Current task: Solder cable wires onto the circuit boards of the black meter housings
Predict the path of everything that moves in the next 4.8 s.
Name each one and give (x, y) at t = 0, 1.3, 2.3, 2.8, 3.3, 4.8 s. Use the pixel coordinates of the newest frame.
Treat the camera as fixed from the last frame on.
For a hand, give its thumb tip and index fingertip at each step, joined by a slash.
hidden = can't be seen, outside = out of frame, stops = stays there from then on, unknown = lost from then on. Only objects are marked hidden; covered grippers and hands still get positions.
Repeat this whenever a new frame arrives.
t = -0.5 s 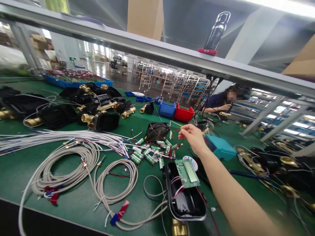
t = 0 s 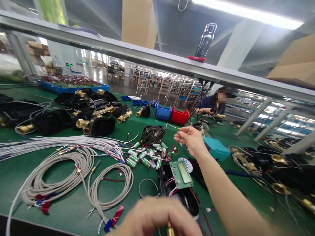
green battery with red lead: (173, 151) (164, 155) (194, 163) (200, 160) (220, 214) outside
right hand: (175, 130)/(181, 130) (166, 150)/(159, 139) (181, 140)/(183, 146) (198, 134)/(196, 139) (221, 179)/(217, 184) (229, 228)/outside

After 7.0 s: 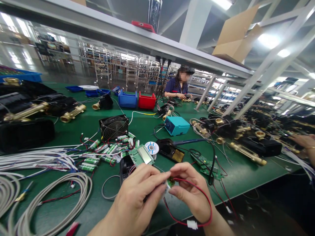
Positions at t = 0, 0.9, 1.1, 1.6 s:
green battery with red lead: (170, 184) (170, 187) (174, 180) (189, 168)
white tape backing strip: (167, 188) (166, 200) (168, 209) hidden
black meter housing with brass pipe: (129, 170) (129, 170) (129, 170) (140, 185)
left hand: (161, 182)/(174, 176) (162, 186)/(161, 199) (164, 215)/(155, 225) (126, 173)/(127, 157)
right hand: (167, 188)/(170, 172) (173, 193)/(172, 176) (181, 176)/(180, 167) (194, 156)/(189, 156)

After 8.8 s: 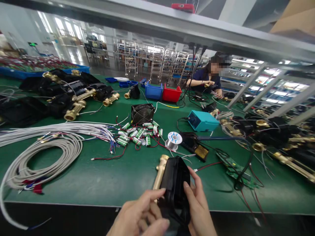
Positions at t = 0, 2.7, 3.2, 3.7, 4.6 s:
black meter housing with brass pipe: (173, 189) (183, 180) (181, 172) (174, 174) (171, 175)
thin grey cable: hidden (115, 183) (105, 183) (121, 187) (148, 200)
right hand: (184, 177)/(186, 165) (190, 164)/(186, 162) (188, 165)/(186, 154) (176, 158)/(172, 149) (174, 158)/(170, 151)

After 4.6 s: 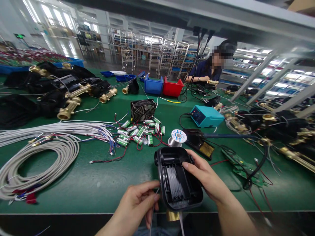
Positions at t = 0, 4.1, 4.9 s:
black meter housing with brass pipe: (178, 178) (172, 165) (171, 172)
thin grey cable: (153, 206) hidden (176, 201)
green circuit board with LCD: hidden (225, 149) (189, 160)
left hand: (163, 194)/(166, 191) (171, 157)/(167, 159) (170, 157)/(171, 163)
right hand: (181, 160)/(175, 151) (248, 150)/(244, 140) (191, 175)/(200, 166)

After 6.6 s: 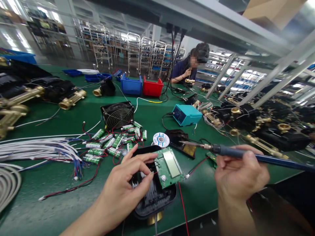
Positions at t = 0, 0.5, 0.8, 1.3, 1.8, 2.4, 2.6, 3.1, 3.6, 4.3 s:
green circuit board with LCD: (169, 167) (169, 167) (169, 166) (169, 167) (169, 167) (164, 165) (161, 161) (160, 160) (166, 168) (168, 167)
blue soldering iron: (236, 153) (221, 162) (220, 162) (220, 161) (220, 161) (178, 164) (167, 168) (173, 165) (189, 164) (213, 162)
right hand: (245, 149)/(236, 149) (222, 154)/(215, 157) (219, 155)/(213, 156) (217, 153)/(212, 156) (221, 152)/(215, 155) (162, 169)/(158, 165) (156, 169)/(154, 175) (162, 168)/(159, 174) (175, 171)/(173, 168) (208, 162)/(207, 144)

